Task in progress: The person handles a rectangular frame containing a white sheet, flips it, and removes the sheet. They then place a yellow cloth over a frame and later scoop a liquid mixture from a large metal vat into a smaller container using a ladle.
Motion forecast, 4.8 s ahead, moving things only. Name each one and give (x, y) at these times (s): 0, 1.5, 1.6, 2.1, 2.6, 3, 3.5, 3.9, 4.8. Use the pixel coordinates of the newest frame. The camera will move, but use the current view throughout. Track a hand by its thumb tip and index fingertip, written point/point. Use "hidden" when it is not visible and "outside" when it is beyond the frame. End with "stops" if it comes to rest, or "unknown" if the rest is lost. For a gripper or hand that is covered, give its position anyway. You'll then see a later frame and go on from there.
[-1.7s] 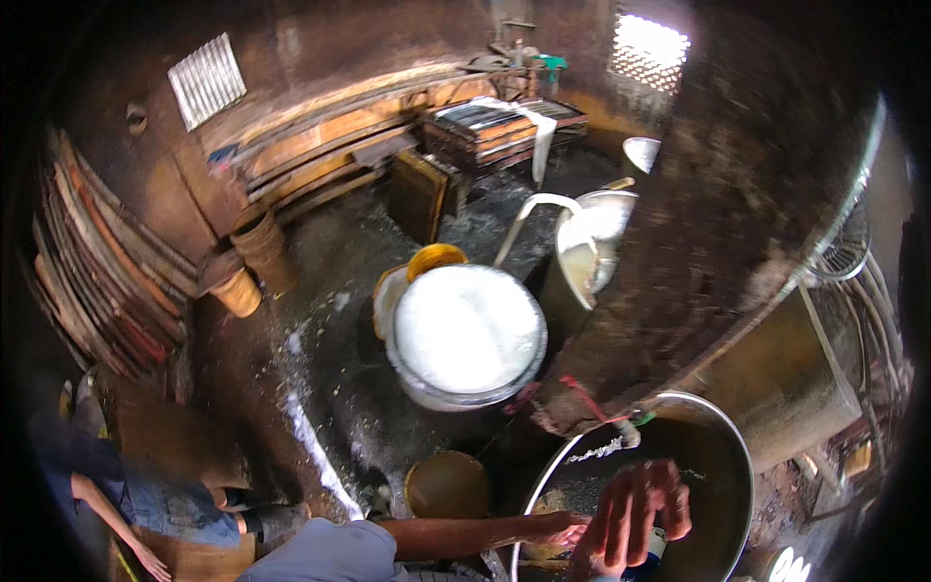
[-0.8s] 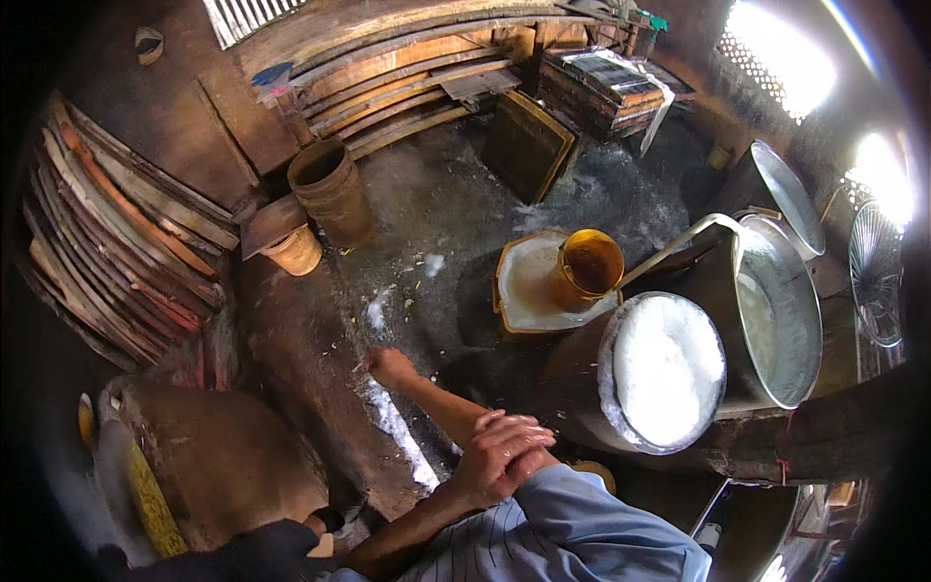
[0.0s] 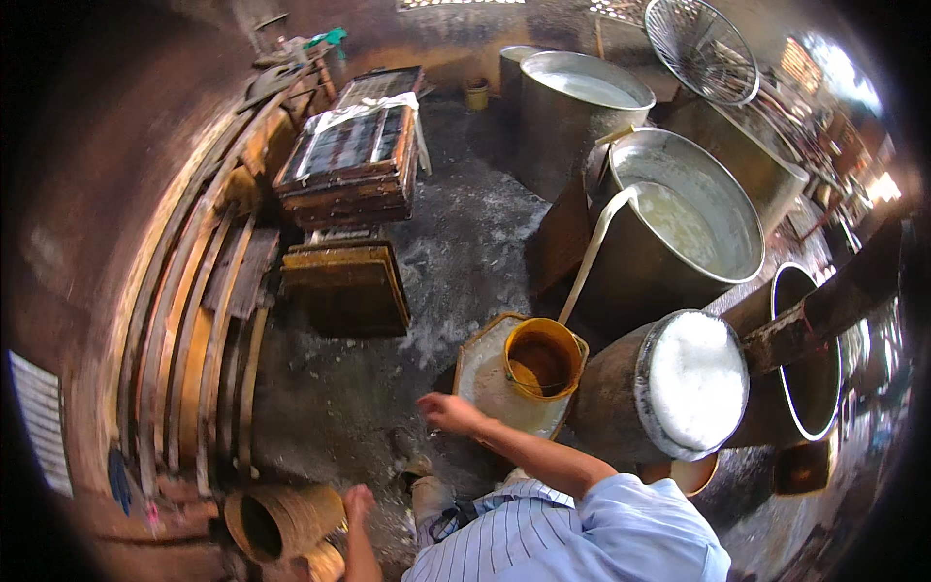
white cloth: (375, 108) (375, 108) (375, 108) (375, 108) (375, 108) (375, 108) (369, 124) (363, 126) (366, 152)
white hose: (601, 230) (636, 236) (646, 237) (667, 272) (670, 259) hidden hidden hidden (628, 286)
left hand: (353, 491)/(359, 495) (417, 223)/(416, 229) (429, 207)/(429, 213) (500, 120)/(500, 124) (461, 181)/(458, 188) (461, 135)/(462, 139) (396, 108)/(394, 106) (370, 107)/(374, 113) (394, 139)/(390, 139)
right hand: (428, 421)/(417, 407) (628, 225)/(641, 229) (640, 226)/(651, 230) (664, 251)/(673, 256) (669, 239)/(681, 242) (606, 117)/(607, 115) (439, 97)/(436, 95) (402, 93)/(399, 92) (395, 118)/(386, 119)

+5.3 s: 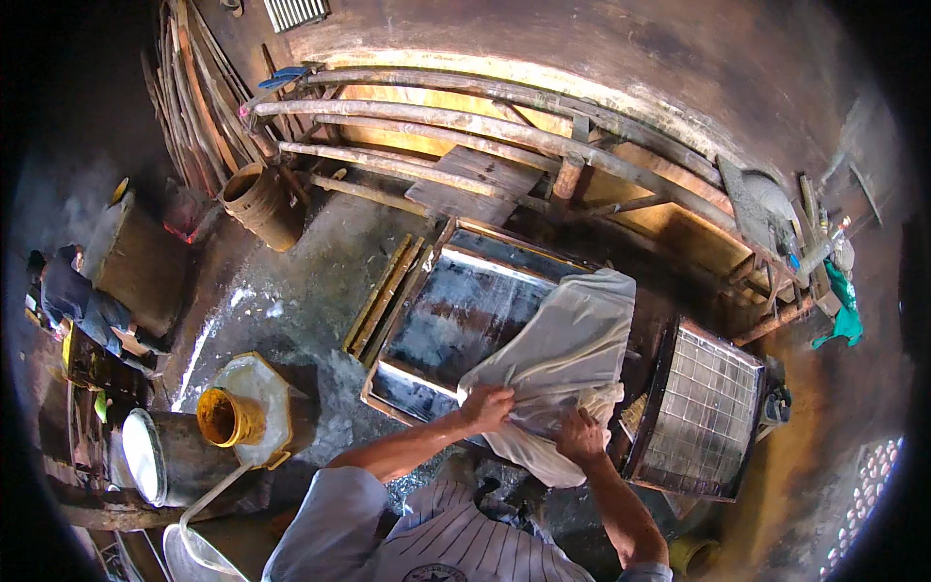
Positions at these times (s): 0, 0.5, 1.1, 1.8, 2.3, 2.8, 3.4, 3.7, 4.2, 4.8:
white cloth: (560, 371) (545, 375) (706, 344) (698, 402) (698, 402) (698, 402) hidden hidden hidden hidden
dark wooden press lid: (468, 323) (468, 323) (468, 323) (478, 368) (499, 358) (634, 401) (694, 426) (701, 423) stops
yellow cloth: hidden (527, 262) (527, 262) (527, 262) (527, 262) (527, 262) (527, 262) (527, 262) (503, 343) (508, 338)
left hand: (506, 421)/(504, 411) (567, 441)/(541, 407) (706, 434)/(713, 398) (361, 376)/(358, 379) (368, 376)/(365, 376) (537, 397)/(532, 391) (650, 409)/(638, 395) (604, 383)/(603, 367) (468, 351)/(469, 342) (468, 319)/(472, 301)
right hand: (556, 435)/(562, 424) (575, 479)/(599, 452) (821, 371)/(823, 359) (627, 461)/(635, 462) (583, 452)/(585, 454) (685, 491)/(679, 489) (713, 505)/(708, 504) (699, 451)/(702, 445) (558, 380)/(559, 375) (559, 333)/(563, 319)

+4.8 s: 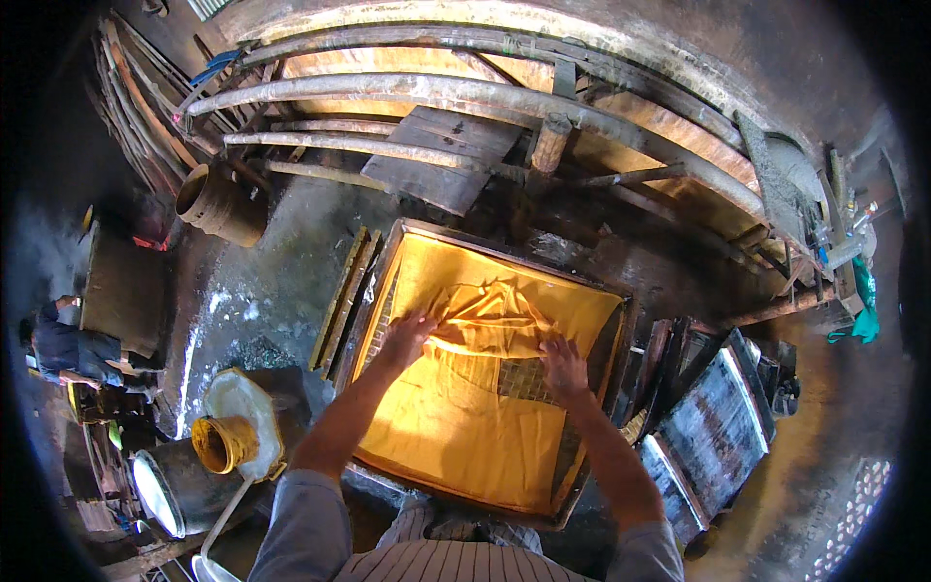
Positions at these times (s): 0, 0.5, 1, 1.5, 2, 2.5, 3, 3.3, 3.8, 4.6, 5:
woven bamboo mat: (524, 378) (524, 378) (524, 378) (486, 372) (478, 377) (463, 410) (809, 444) (704, 435) (715, 425) stops
yellow cloth: (480, 371) (468, 408) (441, 465) (445, 482) (445, 482) (445, 482) (445, 482) (445, 482) (479, 381) (323, 355) (399, 365)
left hand: (433, 346)/(436, 324) (452, 327)/(437, 290) (438, 465)/(448, 450) (363, 502)/(366, 492) (313, 506)/(316, 507) (320, 410)/(326, 408) (684, 449)/(686, 425) (626, 453)/(623, 434) (461, 475)/(451, 468) (247, 430)/(248, 429) (322, 454)/(302, 440)
right hand: (542, 361)/(547, 343) (546, 343)/(558, 316) (505, 487)/(510, 474) (552, 480)/(565, 476) (549, 457)/(562, 453) (548, 519)/(556, 489) (768, 558)/(765, 558) (709, 528)/(709, 526) (564, 475)/(556, 465) (338, 165)/(349, 162) (421, 236)/(413, 233)

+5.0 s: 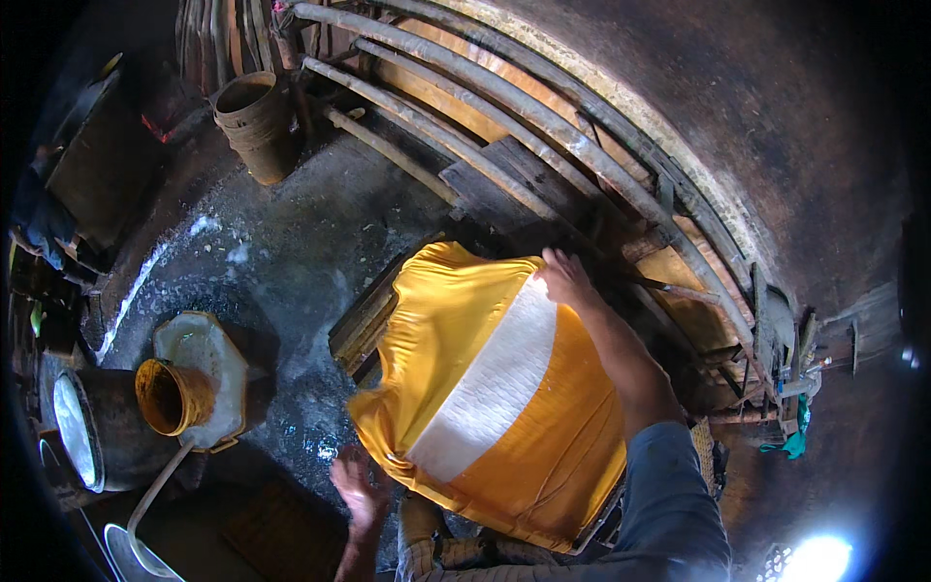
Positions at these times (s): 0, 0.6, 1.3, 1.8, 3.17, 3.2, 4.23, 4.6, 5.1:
yellow cloth: (487, 393) (588, 456) (593, 460) (682, 504) (462, 523) (464, 520) (579, 327) (488, 286) (466, 300)
wooden mold frame with white slab: (502, 396) (502, 396) (502, 396) (502, 396) (502, 396) (502, 396) (502, 396) (528, 412) (522, 413)
left hand: (384, 471)/(368, 453) (522, 523)/(508, 502) (534, 548)/(531, 526) outside (352, 499)/(356, 497) (347, 490)/(350, 490) (582, 271)/(566, 269) (439, 382)/(423, 366) (432, 427)/(416, 408)
right hand: (550, 281)/(541, 274) (582, 443)/(573, 435) (629, 341)/(631, 332) (756, 430)/(757, 420) (513, 562)/(507, 559) (519, 562)/(514, 562) (651, 335)/(647, 346) (650, 374)/(648, 372) (591, 297)/(594, 288)

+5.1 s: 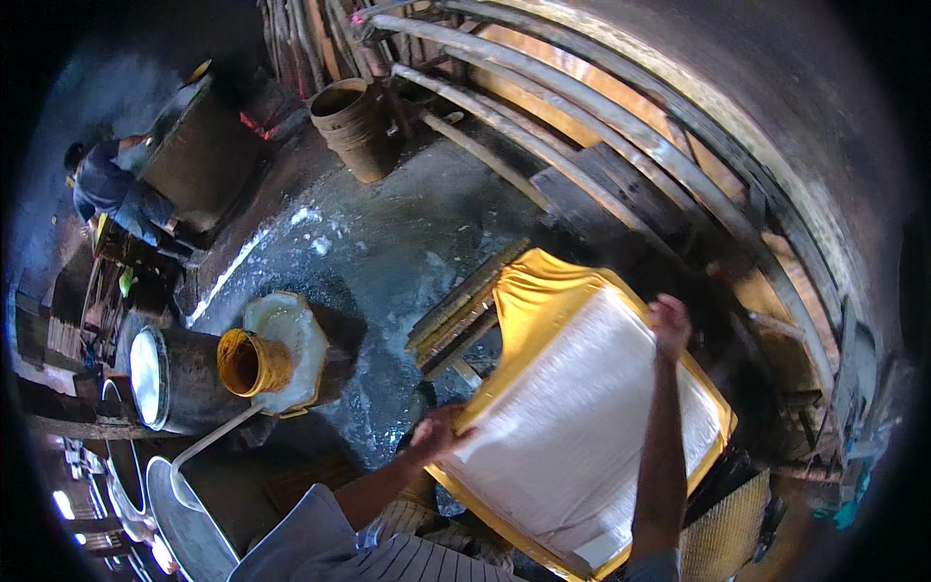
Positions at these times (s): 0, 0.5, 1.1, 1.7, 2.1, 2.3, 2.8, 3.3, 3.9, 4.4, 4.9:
yellow cloth: (531, 306) (554, 296) stops
wooden mold frame with white slab: (575, 429) (596, 431) stops
brown wooden board with two battens: (458, 294) (458, 294) (452, 285) (576, 475) (598, 451) (602, 448) (605, 435) (597, 436) (610, 435) (607, 429) (600, 432)
left hand: (477, 427)/(465, 407) (326, 399)/(332, 400) (344, 377)/(355, 381) (456, 444)/(438, 440) (491, 410)/(472, 395) (528, 420)/(523, 386) (542, 424)/(539, 386) (511, 448)/(504, 412) (514, 434)/(523, 402) (579, 361)/(578, 326) (550, 411)/(544, 374)
right hand: (662, 315)/(666, 304) (446, 336)/(456, 338) (511, 292)/(514, 288) (609, 578)/outside (630, 544)/(630, 546) (640, 519)/(660, 514) (630, 504)/(661, 495) (597, 530)/(622, 527) (663, 451)/(691, 451) (683, 429)/(701, 434) (620, 502)/(648, 500)

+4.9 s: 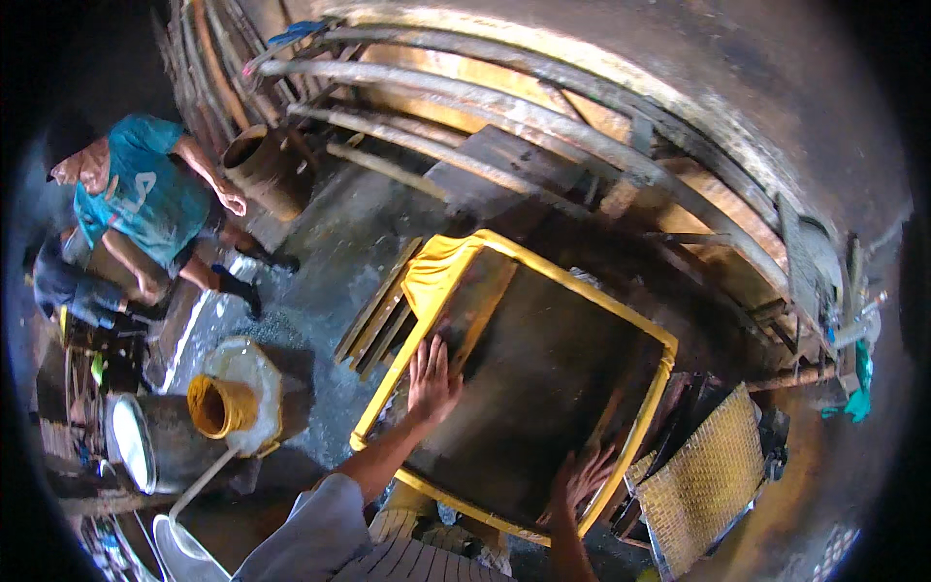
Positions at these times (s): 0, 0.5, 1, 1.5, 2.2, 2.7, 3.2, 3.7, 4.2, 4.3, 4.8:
yellow cloth: (439, 276) (439, 276) (447, 337) (415, 312) (550, 423) (550, 423) (550, 423) (582, 450) (390, 432) (391, 444) (400, 471)
wooden mold frame with white slab: (524, 386) (524, 386) (524, 386) (524, 386) (515, 394) (561, 426) (554, 434) (616, 440) (555, 370) (544, 358) (501, 380)
brown wooden board with two battens: (527, 390) (517, 390) (506, 399) (506, 399) (588, 441) (633, 474) (630, 482) (698, 482) hidden hidden hidden
left hand: (458, 378)/(439, 344) (429, 415)/(419, 390) (407, 431)/(409, 427) (352, 457)/(356, 455) (409, 370)/(388, 370) (460, 412)/(436, 407) (611, 524)/(616, 483) (680, 508)/(675, 451) (407, 464)/(429, 453) (402, 470)/(422, 464) (332, 444)/(324, 426)
right hand: (573, 454)/(603, 445) (568, 402)/(591, 388) (435, 296)/(443, 284) (543, 186)/(541, 185) (588, 501)/(590, 493) (613, 522)/(614, 516) (605, 514)/(606, 507) (735, 522)/(744, 501) (361, 524)/(378, 488) (364, 519)/(371, 483) (531, 506)/(542, 490)

